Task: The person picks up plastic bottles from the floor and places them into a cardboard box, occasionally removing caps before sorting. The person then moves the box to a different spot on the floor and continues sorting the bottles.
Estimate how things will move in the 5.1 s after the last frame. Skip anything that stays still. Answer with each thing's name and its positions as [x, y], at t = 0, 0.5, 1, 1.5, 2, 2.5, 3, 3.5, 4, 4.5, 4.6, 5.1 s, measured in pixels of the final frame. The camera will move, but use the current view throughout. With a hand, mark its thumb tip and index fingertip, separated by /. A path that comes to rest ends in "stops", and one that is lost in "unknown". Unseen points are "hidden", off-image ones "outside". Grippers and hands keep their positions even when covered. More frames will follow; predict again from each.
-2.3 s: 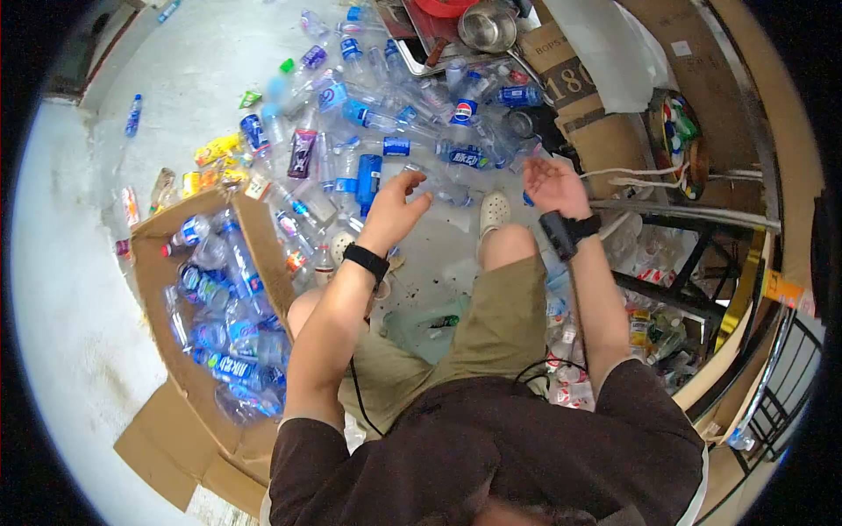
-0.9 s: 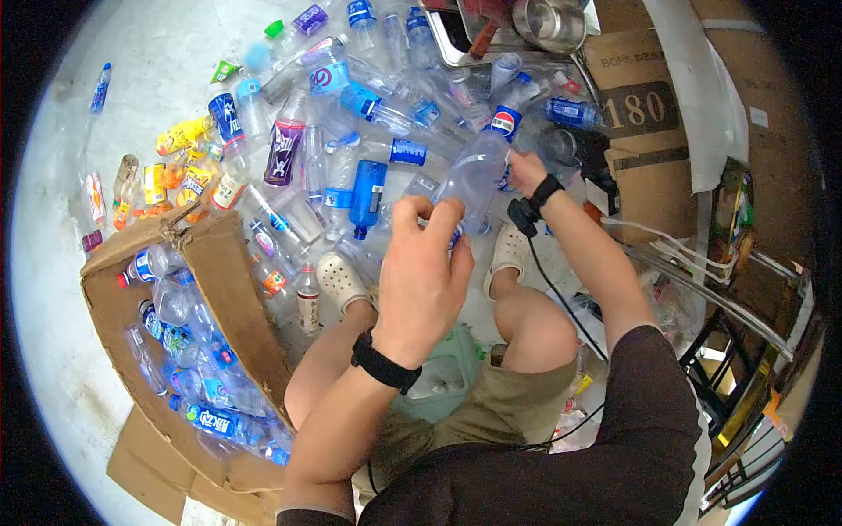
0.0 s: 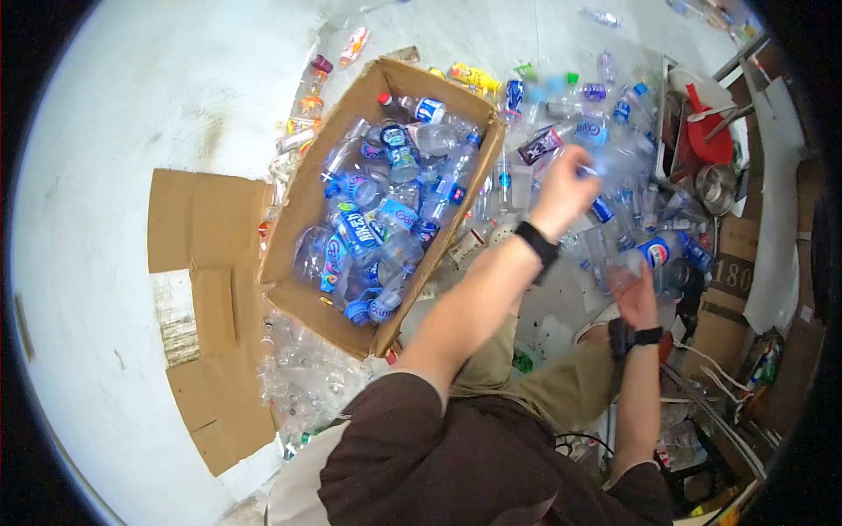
large clear bottle with blue cap: [616, 166] [423, 168] hidden hidden hidden hidden hidden hidden hidden hidden hidden hidden
large Pepsi bottle with blue cap: [647, 258] [571, 343] [411, 240] [410, 148] stops
blue Mizone bottle: [696, 252] [696, 252] [696, 252] [696, 252] [696, 252] [696, 252] [700, 267] [660, 246] [645, 213] [648, 217] [655, 215] [464, 109]
blue Mizone bottle: [635, 262] [635, 262] [635, 262] [635, 262] [635, 262] [635, 262] [635, 262] [635, 262] [635, 262] [645, 270] [647, 270] [659, 290]
left hand: [593, 181]/[586, 164] [403, 212]/[385, 178] [414, 248]/[414, 234] [456, 217]/[443, 188] [626, 280]/[630, 267] [639, 269]/[646, 256] [639, 271]/[648, 255] [664, 237]/[668, 211] [647, 205]/[650, 185] [653, 212]/[659, 190] [654, 211]/[657, 190] [434, 124]/[426, 120]
right hand: [642, 263]/[623, 260] [548, 378]/[550, 352] [526, 374]/[530, 344] [579, 358]/[574, 342] [695, 299]/[690, 297] [703, 259]/[704, 269] [710, 283]/[701, 287] [689, 264]/[666, 255] [651, 270]/[641, 278] [659, 274]/[650, 282] [667, 280]/[657, 284] [684, 321]/[670, 318]

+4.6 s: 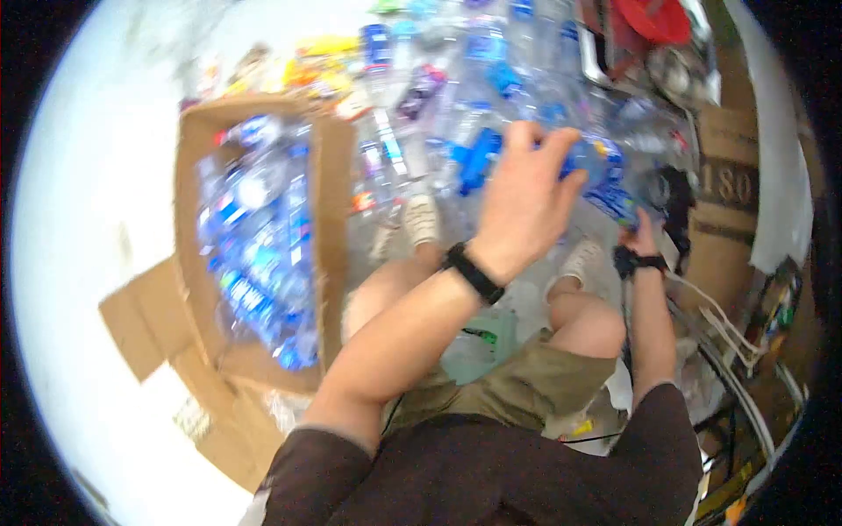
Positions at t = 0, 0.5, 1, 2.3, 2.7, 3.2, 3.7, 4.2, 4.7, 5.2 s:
blue Mizone bottle: [588, 158] [262, 131] [237, 149] stops
blue Mizone bottle: [610, 200] [599, 308] [394, 446] [260, 365] stops
clear bluish bottle with pink label: [542, 202] [542, 202] [542, 202] [542, 202] [542, 202] [543, 186] [542, 164] [498, 111] [504, 99] [506, 84]
wide clear jug with pale cap: hidden hidden hidden hidden hidden hidden hidden hidden [580, 199] [560, 188]
left hand: [573, 176]/[570, 136] [199, 216]/[203, 201] [341, 488]/[325, 451] [468, 297]/[469, 253] [507, 180]/[507, 151] [478, 162]/[475, 129] [507, 177]/[511, 138] [513, 172]/[528, 147] [484, 148]/[493, 119] [487, 140]/[491, 109]
right hand: [640, 206]/[629, 212] [650, 335]/[629, 328] [452, 473]/[463, 430] [511, 345]/[503, 333] [536, 200]/[531, 205] [524, 202]/[541, 189] [563, 126]/[521, 137] [533, 145]/[498, 147] [570, 226]/[589, 207] [552, 204]/[570, 201]

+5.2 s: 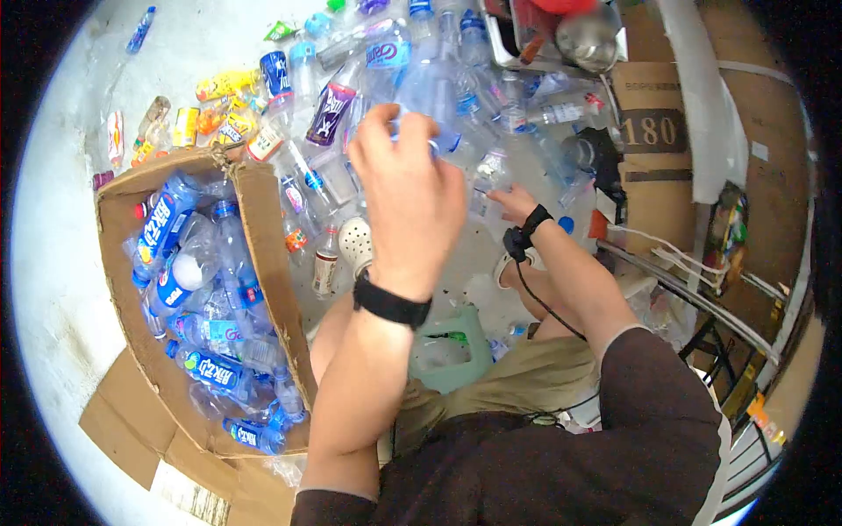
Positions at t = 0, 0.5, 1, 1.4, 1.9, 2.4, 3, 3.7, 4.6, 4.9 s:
clear bluish bottle with pink label: [428, 92] [233, 183] [200, 358] [202, 360] stops
wide clear jug with pale cap: [489, 178] [550, 390] [528, 466] [578, 388] [553, 413] hidden hidden hidden hidden hidden
left hand: [428, 160]/[429, 128] [235, 329]/[209, 307] [240, 413]/[214, 409] [290, 439]/[269, 425] [341, 462]/[330, 452] [326, 455]/[316, 446] [322, 458]/[314, 448] [372, 475]/[367, 464] [484, 412]/[495, 390] [423, 216]/[428, 207]
right hand: [486, 195]/[502, 186] [558, 434]/[570, 360] [529, 495]/[549, 445] [596, 397]/[580, 381] [570, 415]/[557, 409] [598, 412]/[584, 400] [551, 413]/[541, 406] [528, 419]/[519, 415] [613, 374]/[607, 367] [577, 302]/[556, 292]

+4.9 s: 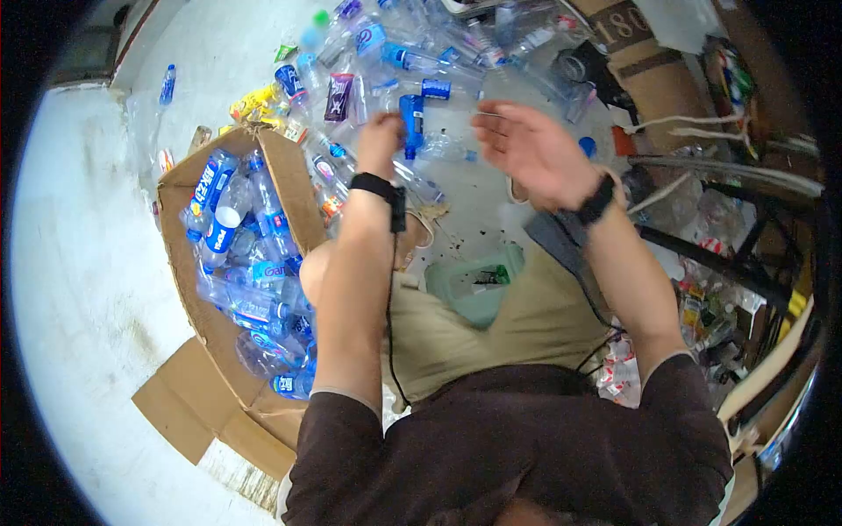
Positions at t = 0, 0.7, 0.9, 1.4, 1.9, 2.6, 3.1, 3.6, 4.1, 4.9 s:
clear water bottle with white cap: [418, 183] [410, 177] [445, 90] [492, 60] [462, 71] [411, 75] [366, 106] [220, 339] [266, 372] [266, 372]
dark blue bottle: [412, 124] [412, 124] [412, 124] [410, 125] [398, 106] [170, 222] [173, 203] stops
left hand: [399, 122]/[405, 117] [436, 172]/[422, 188] [450, 129]/[418, 117] [415, 151]/[397, 152] [401, 135]/[391, 139] [159, 249]/[153, 252] [311, 172]/[275, 142] [232, 343]/[223, 354] [233, 292]/[202, 291] [329, 39]/[315, 30]
right hand: [511, 107]/[487, 106] [478, 53]/[473, 53] [459, 56]/[465, 56] [488, 41]/[488, 39] [467, 41]/[458, 44] [403, 54]/[391, 67] [360, 88]/[343, 101] [359, 85]/[336, 110] [382, 79]/[367, 92] [418, 64]/[412, 72]

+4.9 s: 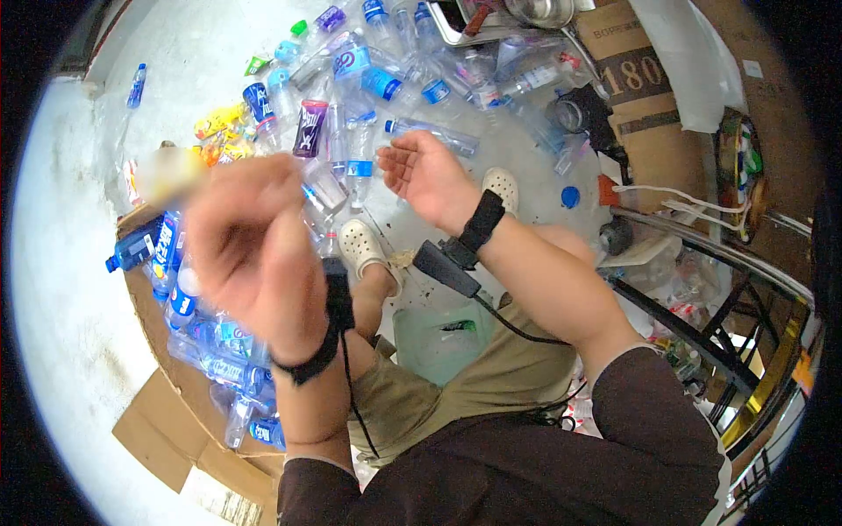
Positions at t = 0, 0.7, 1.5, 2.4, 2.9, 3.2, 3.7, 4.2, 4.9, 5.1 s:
pale blue unlabelled bottle: [535, 125] [535, 125] [535, 125] [529, 114] [519, 132] [494, 150] [457, 114] [427, 93] [206, 413] [202, 403]
clear water bottle with white cap: [571, 156] [571, 156] [571, 156] [571, 156] [571, 156] [571, 156] [588, 160] [584, 204] [602, 228] [621, 244]
left hand: [288, 191]/[264, 184] outside unknown
right hand: [407, 136]/[398, 145] [401, 153]/[389, 161] [395, 159]/[384, 165] [538, 131]/[552, 120] [522, 157]/[536, 133] [513, 179]/[510, 132] [580, 176]/[598, 169] [573, 211]/[583, 215] [601, 247]/[591, 238] [615, 286]/[612, 257]

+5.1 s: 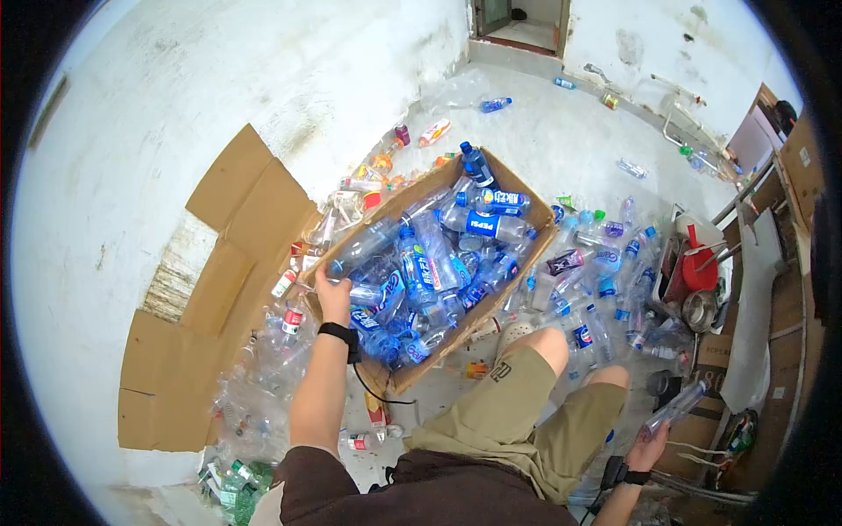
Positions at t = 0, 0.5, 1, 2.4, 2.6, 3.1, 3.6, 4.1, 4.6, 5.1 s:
clear water bottle with white cap: [674, 410] [505, 398] [378, 271] hidden hidden hidden hidden hidden hidden hidden
small Pepsi bottle with white cap: [581, 337] [581, 337] [581, 337] [581, 337] [581, 337] [624, 301] [644, 272] [642, 267] [541, 213] [420, 201]
slim clear bottle with dark blue cap: [599, 330] [599, 330] [599, 330] [599, 330] [599, 330] [599, 330] [599, 330] [626, 366] [660, 419] [679, 410]
left hand: [344, 279]/[328, 264] [477, 391]/[484, 353] [367, 297]/[349, 276] [642, 339]/[647, 332] [645, 334]/[650, 326] [636, 314]/[645, 298] [637, 294]/[648, 281] [640, 291]/[648, 277] [524, 227]/[519, 210] [419, 247]/[410, 225]
right hand: [663, 426]/[663, 420] [523, 433]/[548, 387] [593, 425]/[596, 407] [627, 352]/[625, 352] [595, 354]/[600, 346] [626, 312]/[614, 313] [613, 333]/[616, 336] [610, 362]/[619, 355] [638, 435]/[647, 429] [647, 438]/[666, 425]

